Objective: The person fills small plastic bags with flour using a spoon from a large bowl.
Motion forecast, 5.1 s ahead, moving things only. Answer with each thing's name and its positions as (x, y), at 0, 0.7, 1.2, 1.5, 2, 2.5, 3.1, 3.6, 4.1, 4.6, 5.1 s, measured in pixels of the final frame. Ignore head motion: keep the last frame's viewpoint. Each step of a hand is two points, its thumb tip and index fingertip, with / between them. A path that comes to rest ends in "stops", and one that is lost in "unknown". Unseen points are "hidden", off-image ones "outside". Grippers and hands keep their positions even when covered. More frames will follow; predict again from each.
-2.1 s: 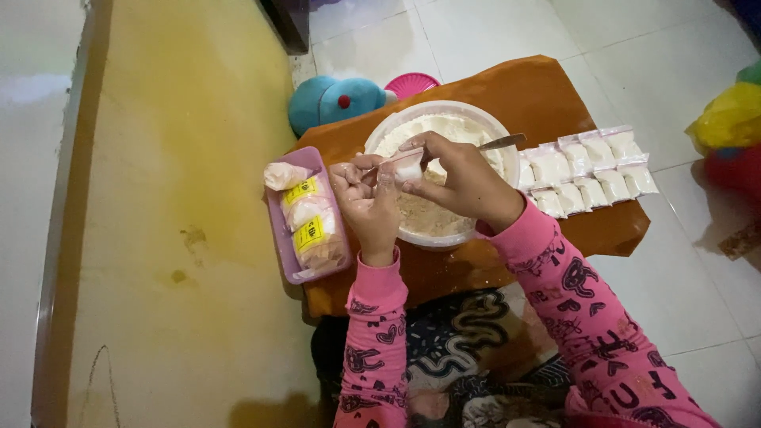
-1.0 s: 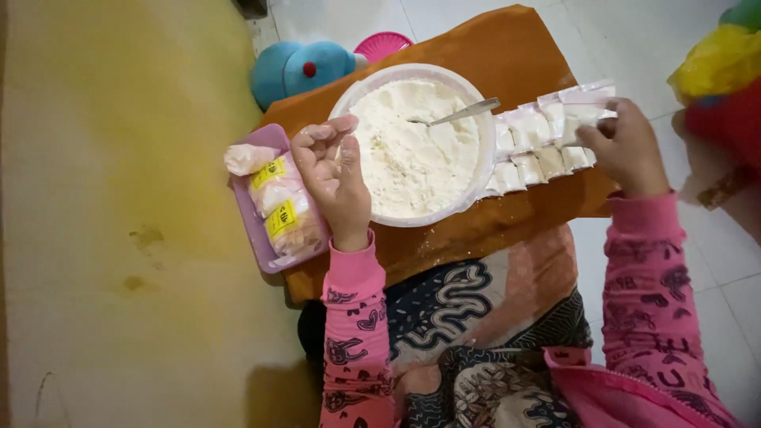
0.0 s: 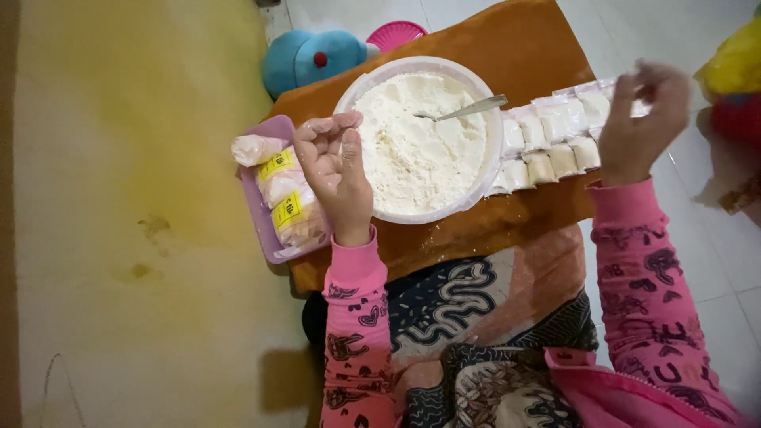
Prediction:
small clear zip bag: hidden hidden hidden hidden hidden hidden (274, 244) (246, 235) (277, 210) (402, 149) (410, 155)
left hand: (355, 135)/(333, 125) (403, 210)/(395, 168) (337, 240)/(332, 228) (260, 258)/(245, 249) (293, 251)/(282, 250) (313, 227)/(287, 243) (278, 249)/(275, 248) (233, 227)/(209, 220) (294, 198)/(268, 183) (415, 152)/(400, 148) (403, 135)/(387, 124)
right hand: (628, 73)/(635, 69) (420, 147)/(418, 119) (435, 131)/(432, 109) (433, 132)/(438, 120) (429, 133)/(432, 124) (422, 134)/(425, 126) (420, 135)/(422, 130) (418, 137)/(419, 131) (414, 145)/(421, 137) (425, 138)/(426, 140) (429, 136)/(432, 136)

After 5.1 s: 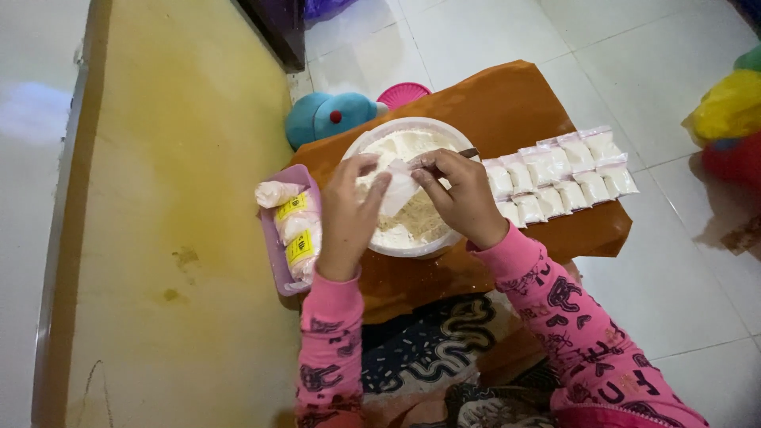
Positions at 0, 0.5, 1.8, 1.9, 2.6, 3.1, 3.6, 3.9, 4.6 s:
small clear zip bag: (398, 187) (401, 179) (397, 175) (396, 175) (397, 174) (395, 173) (400, 178) (402, 179) (394, 171)
left hand: (390, 170)/(379, 162) (389, 161)/(395, 166) (393, 159)/(399, 175) (392, 159)/(388, 164) (403, 172)/(398, 174) (403, 168)/(398, 174) (406, 171)/(401, 180) (405, 172)/(396, 185) (391, 168)/(389, 179)

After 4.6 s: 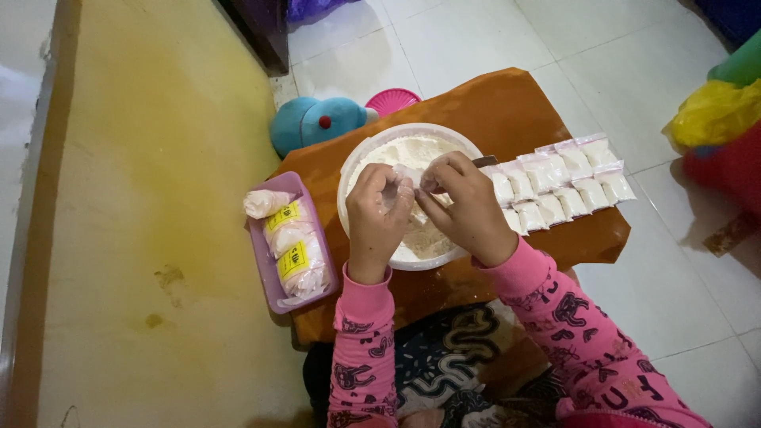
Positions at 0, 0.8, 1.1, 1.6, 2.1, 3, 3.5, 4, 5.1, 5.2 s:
small clear zip bag: (409, 183) (410, 178) (413, 172) (409, 183) (411, 183) (411, 185) (411, 192) (410, 195) (362, 196) (368, 196)
metal spoon: (480, 162) (480, 162) (480, 162) (480, 162) (480, 162) (480, 162) (480, 162) (480, 162) (446, 158) (454, 156)
left hand: (408, 180)/(404, 192) (425, 178)/(403, 151) (418, 196)/(408, 134) (432, 190)/(406, 170) (440, 200)/(407, 167) (441, 200)/(409, 172) (433, 202)/(415, 175) (429, 206)/(409, 179) (392, 193)/(376, 189) (397, 199)/(378, 189)
right hand: (417, 187)/(426, 188) (425, 172)/(434, 181) (424, 173)/(433, 180) (422, 179)/(427, 186) (413, 198)/(420, 193) (409, 209)/(421, 196) (407, 208)/(415, 184) (408, 219)/(415, 190) (479, 163)/(465, 165) (501, 158)/(499, 156)

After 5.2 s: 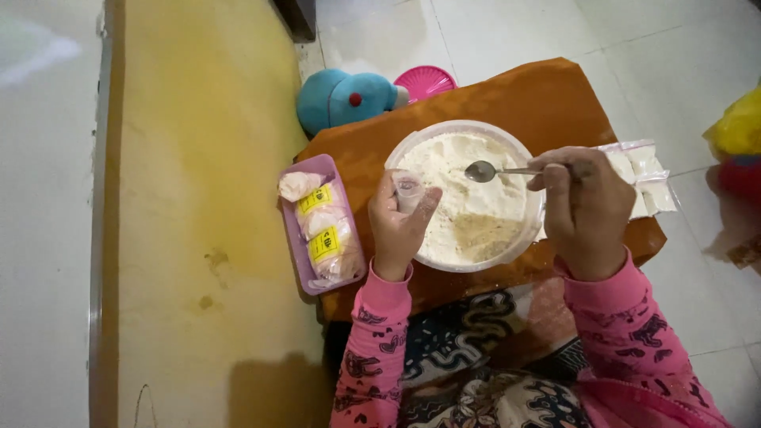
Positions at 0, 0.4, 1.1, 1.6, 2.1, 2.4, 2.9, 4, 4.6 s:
small clear zip bag: (408, 190) (423, 194) (431, 195) (437, 202) stops
metal spoon: (523, 171) (524, 177) (527, 172) (553, 174) (492, 215) (570, 190) (557, 186) (539, 178) (575, 162)
left hand: (437, 195)/(418, 183) (453, 197)/(430, 192) (460, 199)/(432, 195) (468, 211)/(440, 199) (471, 212)/(446, 195) (466, 213)/(440, 201) (463, 207)/(440, 198) (466, 208)/(439, 200) (468, 211)/(442, 198)
right hand: (553, 163)/(551, 161) (549, 163)/(554, 167) (567, 147)/(565, 149) (628, 143)/(629, 143) (526, 214)/(532, 218) (634, 183)/(647, 190) (599, 170)/(603, 173) (583, 149)/(582, 153) (631, 137)/(627, 139)

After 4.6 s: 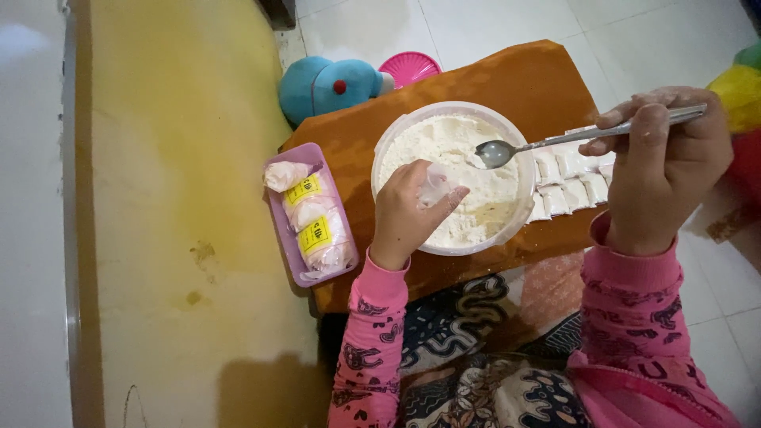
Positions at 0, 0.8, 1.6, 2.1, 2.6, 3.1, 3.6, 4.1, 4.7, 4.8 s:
metal spoon: (578, 136) (496, 188) (574, 164) (554, 164) (536, 167) (551, 160) (573, 147) (505, 175) (558, 171) (561, 173)
left hand: (464, 194)/(438, 181) (469, 195)/(444, 182) (463, 191)/(437, 184) (467, 191)/(441, 182) (467, 192)/(441, 183) (466, 192)/(439, 182) (467, 198)/(437, 190) (464, 206)/(447, 188) (458, 206)/(435, 196) (457, 207)/(434, 199)
right hand: (629, 113)/(625, 116) (523, 196)/(532, 195) (624, 149)/(631, 151) (588, 159)/(591, 151) (563, 155)/(566, 155) (589, 142)/(589, 142) (647, 116)/(650, 120) (551, 166)/(557, 164) (628, 186)/(642, 184) (629, 184)/(641, 187)

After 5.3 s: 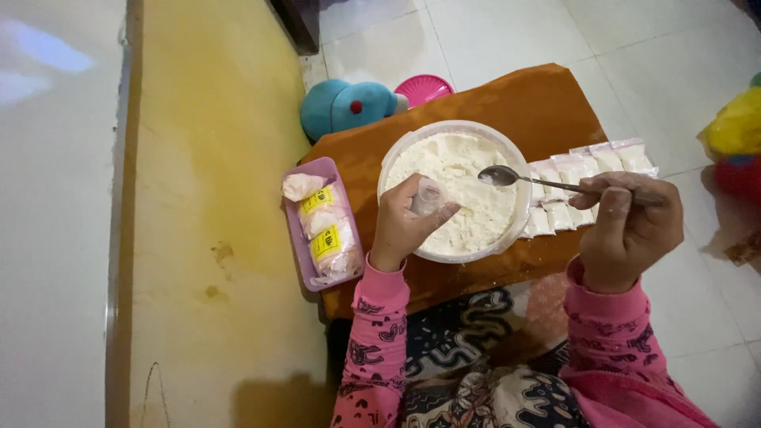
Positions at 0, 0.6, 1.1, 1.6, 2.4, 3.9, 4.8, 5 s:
metal spoon: (559, 185) (544, 187) (507, 184) (512, 177) (536, 158) (536, 180) (524, 178) (517, 178)
right hand: (619, 186)/(627, 186) (590, 184)/(596, 183) (531, 174)/(531, 170) (539, 160)/(536, 162) (592, 131)/(593, 135) (576, 169)/(577, 171) (562, 174)/(559, 173) (552, 176)/(550, 175)

